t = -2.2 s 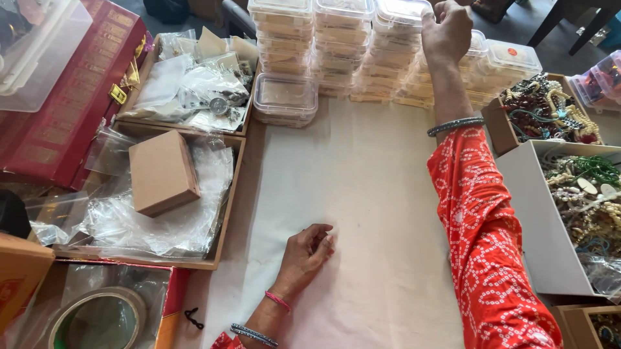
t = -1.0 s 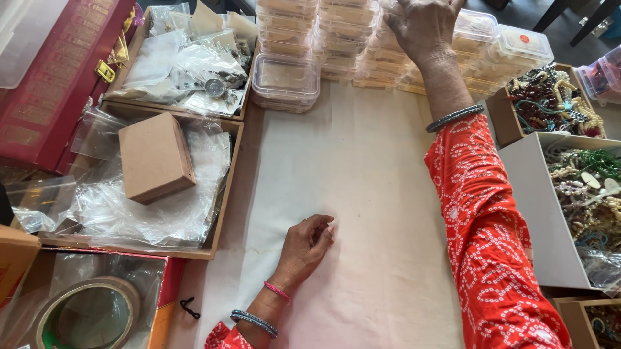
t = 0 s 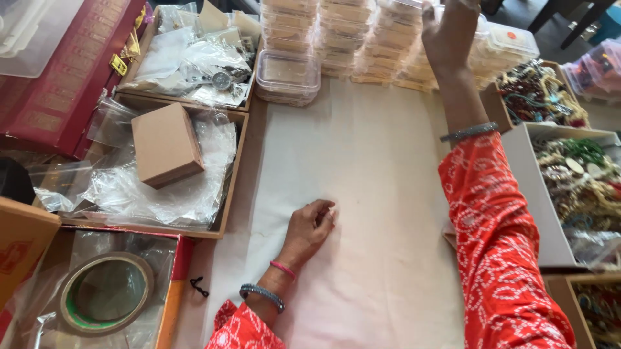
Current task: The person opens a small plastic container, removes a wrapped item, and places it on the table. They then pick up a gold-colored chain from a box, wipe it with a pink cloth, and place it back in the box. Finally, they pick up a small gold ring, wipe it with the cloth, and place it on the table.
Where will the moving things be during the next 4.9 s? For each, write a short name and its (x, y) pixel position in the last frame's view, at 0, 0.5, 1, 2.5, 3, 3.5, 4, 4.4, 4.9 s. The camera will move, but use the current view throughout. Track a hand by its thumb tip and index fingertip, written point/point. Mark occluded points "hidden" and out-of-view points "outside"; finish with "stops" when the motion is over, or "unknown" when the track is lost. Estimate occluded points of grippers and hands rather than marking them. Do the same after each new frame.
pink cloth: hidden (470, 252) (481, 244) (483, 259) (483, 259) (483, 259) (483, 259) (483, 259) (473, 244)
gold-colored chain necklace: hidden hidden hidden hidden hidden outside (580, 341) (389, 253) (396, 243)
left hand: (334, 212)/(333, 205) (332, 212)/(331, 204) (331, 226)/(330, 217) (326, 232)/(324, 222) (329, 231)/(327, 221) (339, 234)/(337, 223) (337, 232)/(337, 222) (339, 229)/(340, 218) (374, 274)/(367, 256)
right hand: (424, 11)/(437, 2) (461, 248)/(468, 225) (457, 278)/(463, 267) outside outside outside outside (494, 244)/(509, 219) (481, 243)/(485, 228)

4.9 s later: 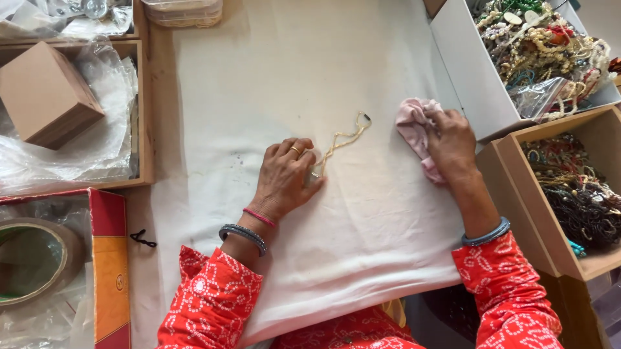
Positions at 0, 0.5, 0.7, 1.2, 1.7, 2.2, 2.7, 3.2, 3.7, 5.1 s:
pink cloth: (417, 131) (355, 134) (400, 115) (410, 130) (417, 130) (366, 127) (384, 121) (403, 135) (393, 145) (337, 140)
gold-colored chain necklace: (340, 143) (322, 155) (343, 141) (342, 144) (358, 135) (325, 142) (333, 139) (335, 140) (337, 138) (377, 122)
left hand: (321, 176)/(311, 160) (302, 161)/(298, 157) (303, 161)/(298, 158) (303, 165)/(295, 165) (346, 138)/(338, 129) (306, 136)/(302, 134) (307, 142)/(302, 139) stops
right hand: (424, 128)/(426, 112) (348, 153)/(337, 139) (392, 130)/(389, 112) (404, 120)/(407, 113) (408, 150)/(405, 105) (368, 146)/(359, 122) (381, 141)/(374, 118) (401, 122)/(407, 107) (391, 166)/(381, 127) (341, 158)/(336, 151)

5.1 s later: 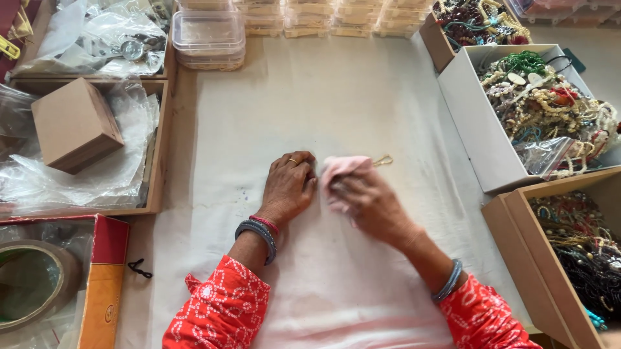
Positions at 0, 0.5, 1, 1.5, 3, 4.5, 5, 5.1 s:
pink cloth: (342, 176) (348, 174) (351, 172) (355, 166) (401, 161) (401, 156) (385, 164) (333, 185)
gold-colored chain necklace: (381, 161) (389, 162) (389, 159) (321, 181) (357, 177) (347, 176) (344, 185) (364, 164)
left hand: (312, 180)/(311, 174) (313, 179)/(312, 175) (314, 180)/(311, 175) (312, 181)/(311, 175) (330, 184)/(328, 174) (320, 212)/(328, 205) (313, 217)/(320, 214) (311, 218)/(319, 215)
right hand: (344, 194)/(341, 187) (345, 202)/(338, 192) (347, 201)/(342, 185) (349, 197)/(348, 182) (391, 170)/(394, 158) (398, 165)/(399, 156) (379, 181)/(377, 167) (349, 198)/(343, 186)

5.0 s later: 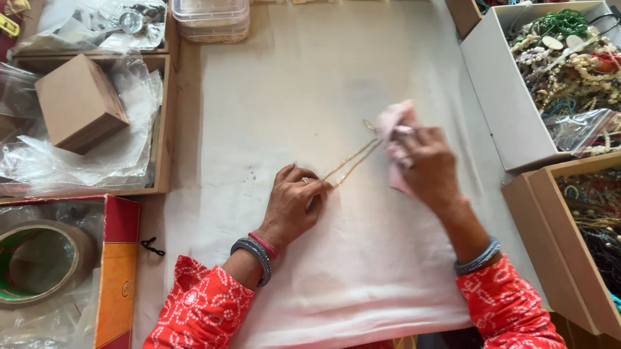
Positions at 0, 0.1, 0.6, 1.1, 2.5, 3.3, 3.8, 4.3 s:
pink cloth: (397, 138) (342, 160) (334, 168) (416, 127) (407, 132) (421, 130) (357, 149) (371, 137)
gold-colored chain necklace: (353, 160) (375, 137) (380, 136) (369, 148) (354, 160) (376, 147) (345, 176) (349, 175)
left hand: (321, 193)/(328, 190) (319, 194)/(327, 192) (320, 193)/(328, 189) (322, 188)/(325, 170) (310, 191)/(311, 182) (347, 201)/(345, 155) (335, 182)/(326, 177) (330, 191)/(326, 185)
right hand: (391, 155)/(389, 140) (358, 174)/(352, 162) (353, 178)/(349, 169) (415, 135)/(418, 117) (404, 148)/(398, 131) (428, 135)/(427, 112) (368, 168)/(366, 145) (378, 157)/(381, 141)

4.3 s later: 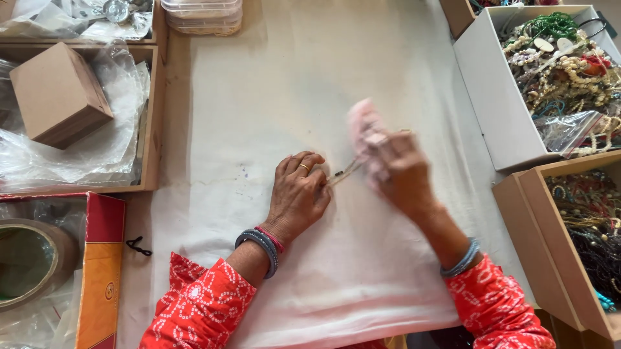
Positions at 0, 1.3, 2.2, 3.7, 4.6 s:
pink cloth: (367, 136) (373, 146) (333, 161) (431, 134) (431, 142)
gold-colored chain necklace: (344, 174) (341, 174) (389, 152) (380, 155) (385, 154)
left hand: (325, 190)/(321, 184) (321, 190)/(318, 181) (313, 187)/(306, 166) (348, 172)/(344, 157) (361, 148)/(363, 146)
right hand: (374, 156)/(377, 140) (380, 166)/(371, 154) (352, 183)/(345, 168) (421, 140)/(427, 120) (419, 152)/(428, 122)

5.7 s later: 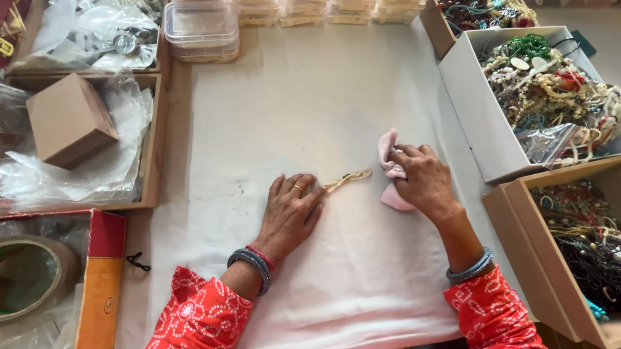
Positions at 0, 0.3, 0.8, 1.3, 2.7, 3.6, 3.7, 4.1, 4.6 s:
pink cloth: (392, 170) (342, 185) (348, 185) (343, 184) (400, 161) (391, 156) (391, 157) (382, 150) (400, 163)
gold-colored chain necklace: (346, 179) hidden hidden hidden (342, 182) (400, 120) (393, 138) (344, 177) (349, 166)
left hand: (320, 206)/(323, 188) (319, 203)/(321, 188) (319, 203)/(323, 187) (318, 200)/(322, 187) (319, 187)/(314, 184) (393, 118)/(399, 107) (386, 131)/(393, 120) (311, 207)/(317, 198) (311, 215)/(315, 206)
right hand: (392, 174)/(388, 157) (349, 202)/(341, 178) (363, 204)/(343, 180) (360, 202)/(340, 180) (406, 172)/(403, 144) (393, 163)/(382, 139) (396, 165)/(383, 140) (387, 160)/(381, 145) (399, 163)/(393, 144)

